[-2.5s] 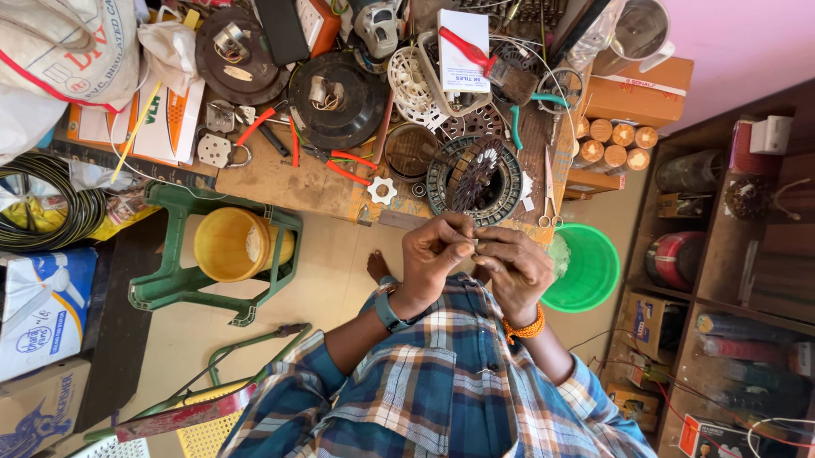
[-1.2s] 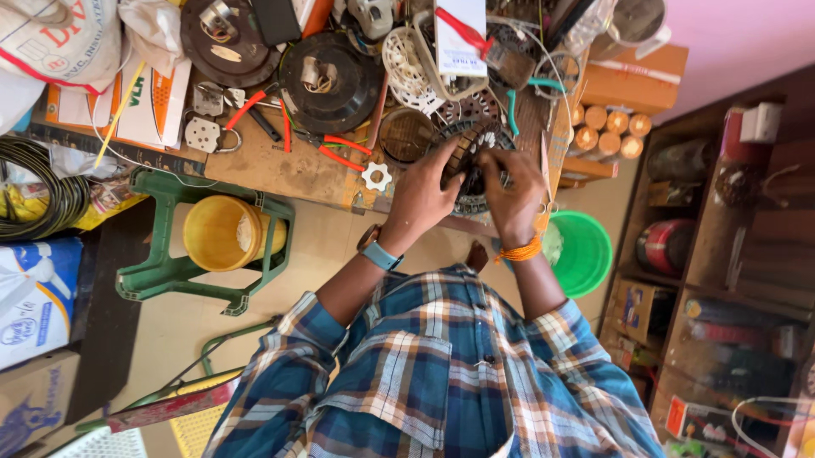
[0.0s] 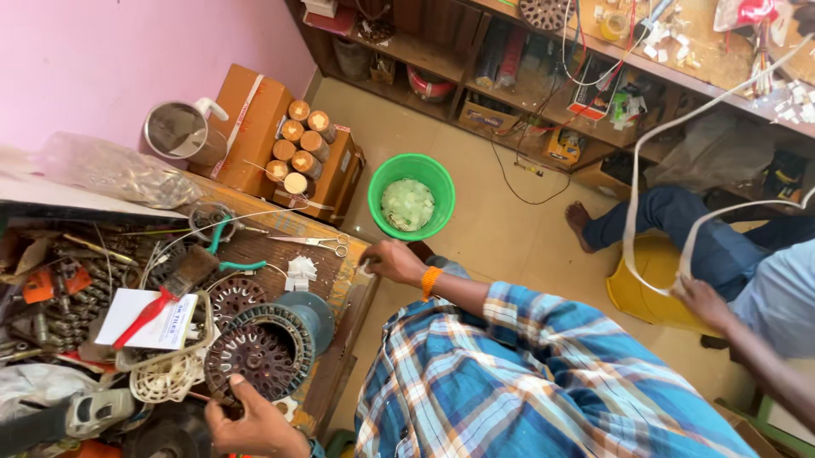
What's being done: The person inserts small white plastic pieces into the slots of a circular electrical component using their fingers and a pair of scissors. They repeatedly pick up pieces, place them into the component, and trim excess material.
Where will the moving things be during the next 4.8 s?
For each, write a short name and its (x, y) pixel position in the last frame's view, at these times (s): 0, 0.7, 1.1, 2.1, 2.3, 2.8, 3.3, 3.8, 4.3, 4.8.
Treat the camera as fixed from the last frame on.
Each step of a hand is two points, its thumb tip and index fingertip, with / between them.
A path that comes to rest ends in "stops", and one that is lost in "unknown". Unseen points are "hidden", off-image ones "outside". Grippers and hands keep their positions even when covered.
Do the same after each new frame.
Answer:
metal scissors: (312, 242) (312, 242) (311, 241) (361, 317) (354, 327) (337, 337) (346, 335) (366, 320) (326, 267) (312, 221)
small white plastic piece: (367, 266) (330, 350) (317, 370) (309, 340) (302, 326) (293, 333) (295, 349) (311, 351) (332, 347) (320, 352)
left hand: (236, 375)/(232, 390) (295, 392)/(273, 381) (318, 379)/(302, 361) (309, 346)/(283, 343) (301, 331)/(285, 326) (292, 339)/(288, 322) (295, 353)/(292, 342) (304, 356)/(301, 350) (342, 343)/(294, 324) (319, 356)/(304, 340)
right hand: (370, 267)/(364, 260) (332, 342)/(335, 334) (334, 253)/(331, 242) (395, 344)/(368, 335) (401, 364)/(365, 357) (392, 364)/(368, 364) (404, 355)/(386, 354) (415, 331)/(403, 328) (344, 323)/(327, 310) (339, 223)/(335, 217)

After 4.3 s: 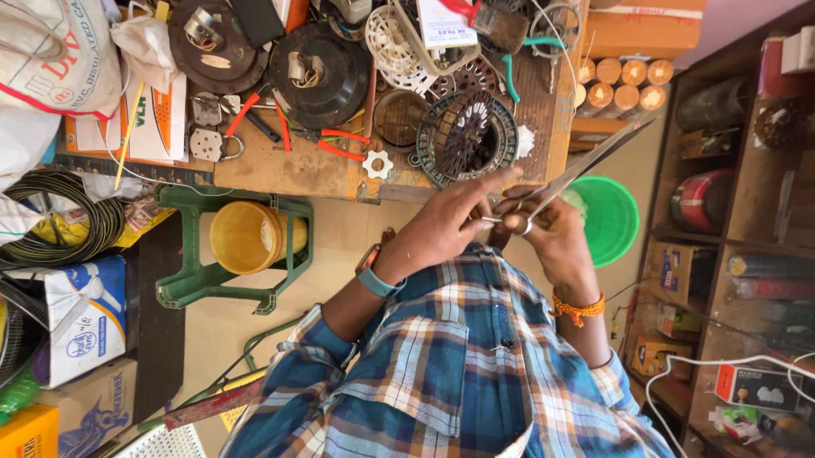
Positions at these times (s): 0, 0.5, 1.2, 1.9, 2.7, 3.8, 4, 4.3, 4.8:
metal scissors: (560, 182) (555, 135) (550, 117) stops
dark brown slotted stator: (465, 136) (465, 136) (465, 136) (465, 136) (465, 136) (446, 138) (449, 129) (451, 129) (458, 129)
small white plastic piece: (490, 219) (470, 204) (470, 198) (446, 189) (478, 209) (462, 135) (465, 125) (467, 121) hidden
left hand: (492, 226)/(512, 174) (467, 204)/(476, 183) (467, 195)/(461, 194) (445, 196)/(443, 193) (471, 219)/(476, 190) (452, 161)/(436, 125) (456, 154)/(446, 117) stops
right hand: (507, 220)/(510, 196) (564, 165)/(569, 159) (478, 204)/(483, 194) (460, 200)/(465, 189) (486, 211)/(486, 199) (473, 142)/(474, 136) (471, 126)/(474, 120) (479, 130)/(483, 118) (540, 119)/(538, 116)

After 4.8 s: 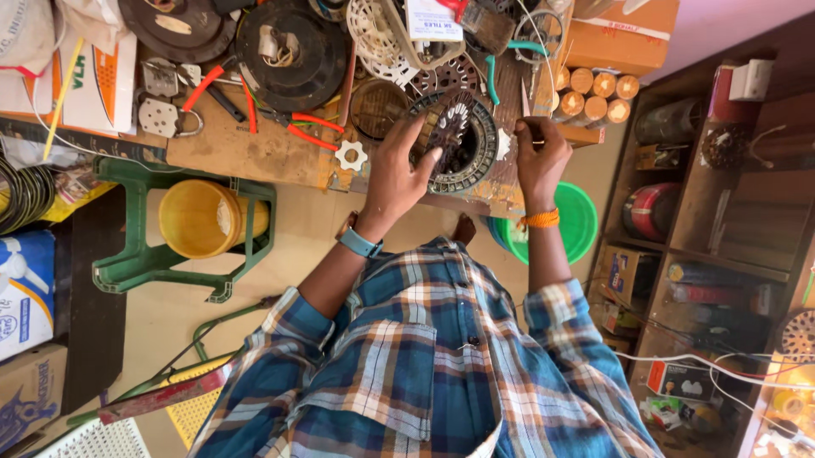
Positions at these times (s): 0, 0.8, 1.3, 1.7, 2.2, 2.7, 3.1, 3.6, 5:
metal scissors: (526, 104) (526, 104) (526, 104) (526, 104) (526, 104) (526, 104) (526, 104) (526, 104) (464, 227)
small white plastic piece: hidden hidden hidden hidden hidden (507, 179) (466, 229) (445, 222) (450, 182)
left hand: (440, 149)/(426, 111) (407, 171)/(411, 157) (483, 229)/(486, 215) (427, 230)/(431, 221) (418, 237)/(420, 227) (472, 253)/(481, 220) (466, 235)/(466, 225) (448, 230)/(448, 221) (441, 185)/(446, 140)
right hand: (517, 125)/(515, 121) (503, 133)/(507, 122) (524, 197)/(523, 194) (502, 200)/(501, 191) (494, 162)/(498, 147) (525, 184)/(500, 181) (481, 236)/(467, 227) (450, 227)/(457, 224) (465, 288)/(433, 251)

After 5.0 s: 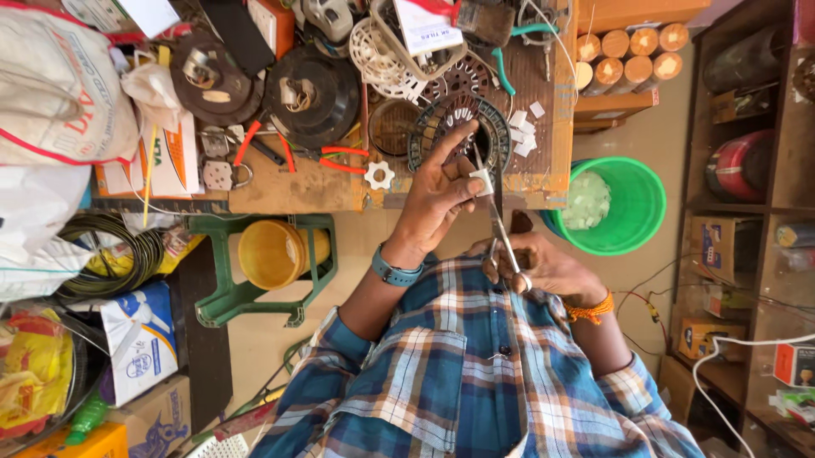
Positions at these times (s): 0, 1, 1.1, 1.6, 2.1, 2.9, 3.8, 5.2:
metal scissors: (499, 226) (488, 226) (492, 227) (567, 136) (564, 121) (564, 121) (564, 121) (568, 108)
small white plastic piece: (481, 182) (464, 194) (467, 195) (445, 199) (470, 210) (489, 206) (490, 143) hidden
left hand: (472, 187)/(471, 140) (461, 196)/(468, 187) (464, 195)/(468, 186) (441, 199)/(445, 178) (463, 210)/(462, 208) (490, 221)/(485, 198) (446, 174)/(454, 169) (473, 117)/(455, 95)
right hand: (517, 289)/(481, 255) (516, 293)/(504, 273) (518, 288)/(509, 274) (568, 166)/(580, 151) (515, 206)/(507, 190) (491, 201)/(498, 197) (493, 154)/(496, 147) (573, 131)/(586, 102)

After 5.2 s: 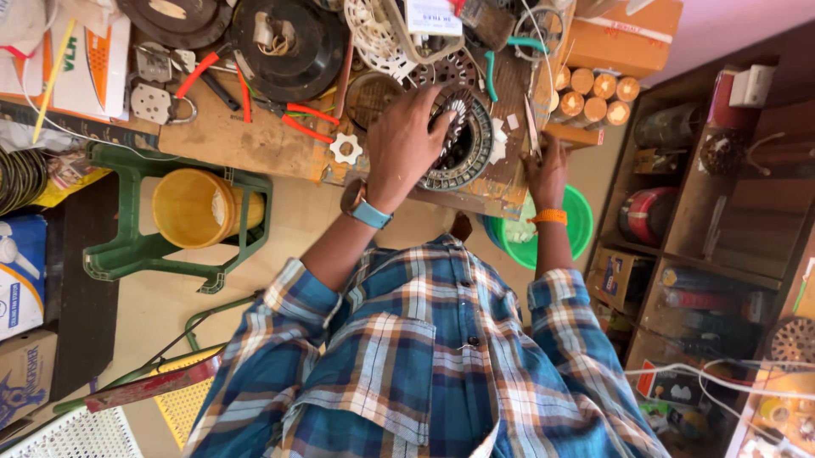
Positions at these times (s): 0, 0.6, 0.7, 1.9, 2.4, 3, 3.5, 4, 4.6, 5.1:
metal scissors: (532, 130) (521, 95) (521, 94) (531, 108) (531, 108) (531, 108) (529, 150) (484, 234) (463, 196) (458, 206)
small white plastic piece: hidden hidden hidden (506, 219) (484, 237) (474, 245) (443, 219) (446, 178) (457, 146) (442, 158)
left hand: (449, 115)/(436, 89) (441, 111)/(420, 101) (442, 112)/(420, 100) (385, 167)/(399, 166) (478, 228)/(485, 228) (471, 246)/(469, 239) (440, 226)/(434, 213) (446, 184)/(440, 163) (457, 151)/(463, 141) (442, 162)/(448, 152)
right hand: (528, 152)/(545, 128) (522, 117)/(519, 101) (517, 121)/(512, 104) (505, 227)/(505, 222) (489, 240)/(489, 233) (538, 144)/(544, 131) (528, 181)/(524, 165) (460, 307)/(427, 256) (477, 270)/(445, 239) (471, 276)/(454, 257)

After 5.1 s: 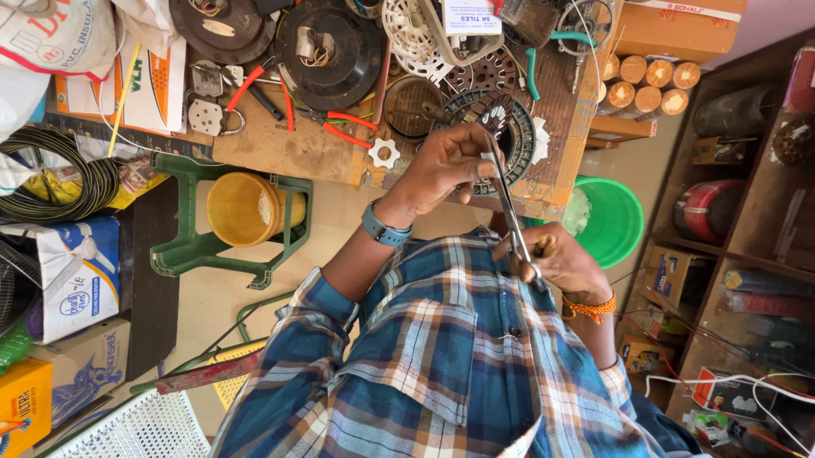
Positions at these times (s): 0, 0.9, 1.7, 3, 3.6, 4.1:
metal scissors: (508, 210) (564, 134) stops
dark brown slotted stator: (486, 122) (486, 122) (486, 122) (486, 122) (469, 133) (470, 133)
small white plastic piece: (489, 160) (458, 200) (472, 209) (466, 184) (481, 122) (484, 119)
left hand: (489, 165)/(495, 155) (449, 202)/(449, 192) (468, 208)/(467, 200) (407, 190)/(415, 179) (465, 156)/(457, 112) (466, 156)/(459, 107)
right hand: (519, 278)/(499, 258) (565, 163)/(568, 154) (480, 209)/(484, 203) (473, 198)/(473, 198) (486, 125)/(491, 120) (491, 129)/(498, 116)

